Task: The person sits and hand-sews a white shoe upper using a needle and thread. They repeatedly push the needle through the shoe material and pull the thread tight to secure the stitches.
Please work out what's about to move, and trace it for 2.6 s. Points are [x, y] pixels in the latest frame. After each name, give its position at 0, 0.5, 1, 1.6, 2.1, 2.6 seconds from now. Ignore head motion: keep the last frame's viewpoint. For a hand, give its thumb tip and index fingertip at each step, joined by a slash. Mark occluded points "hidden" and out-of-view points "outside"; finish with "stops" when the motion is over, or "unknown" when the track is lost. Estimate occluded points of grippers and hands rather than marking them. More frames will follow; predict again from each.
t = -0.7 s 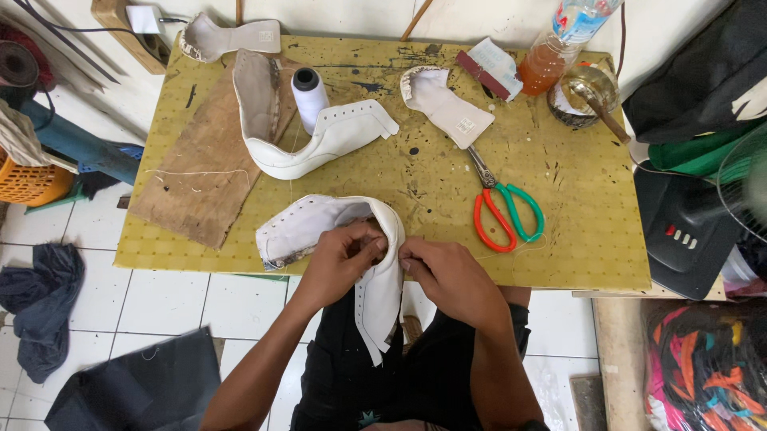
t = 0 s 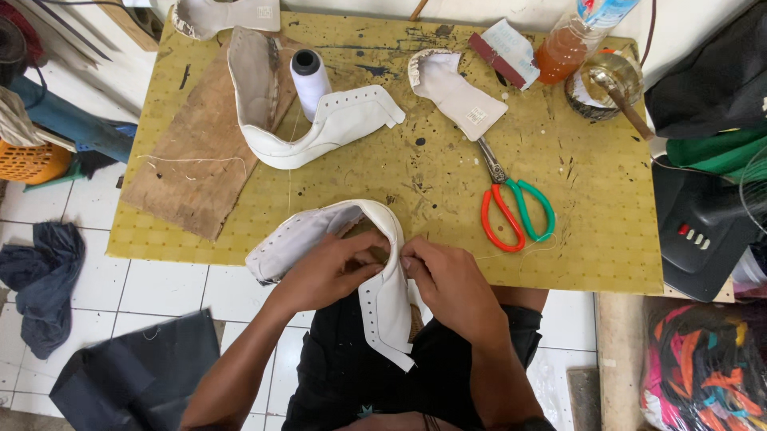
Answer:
sewing needle with thread: hidden [414, 254] [423, 270] [420, 256] [444, 307] [436, 309]
left hand: [381, 265]/[390, 254] [383, 259]/[390, 246] [372, 261]/[390, 250] [373, 264]/[397, 253] [368, 255]/[384, 264] [336, 252]/[329, 266]
right hand: [406, 261]/[404, 265] [432, 252]/[424, 259] [426, 274]/[422, 280] [421, 266]/[434, 212] [464, 346]/[460, 335] [448, 298]/[443, 286]

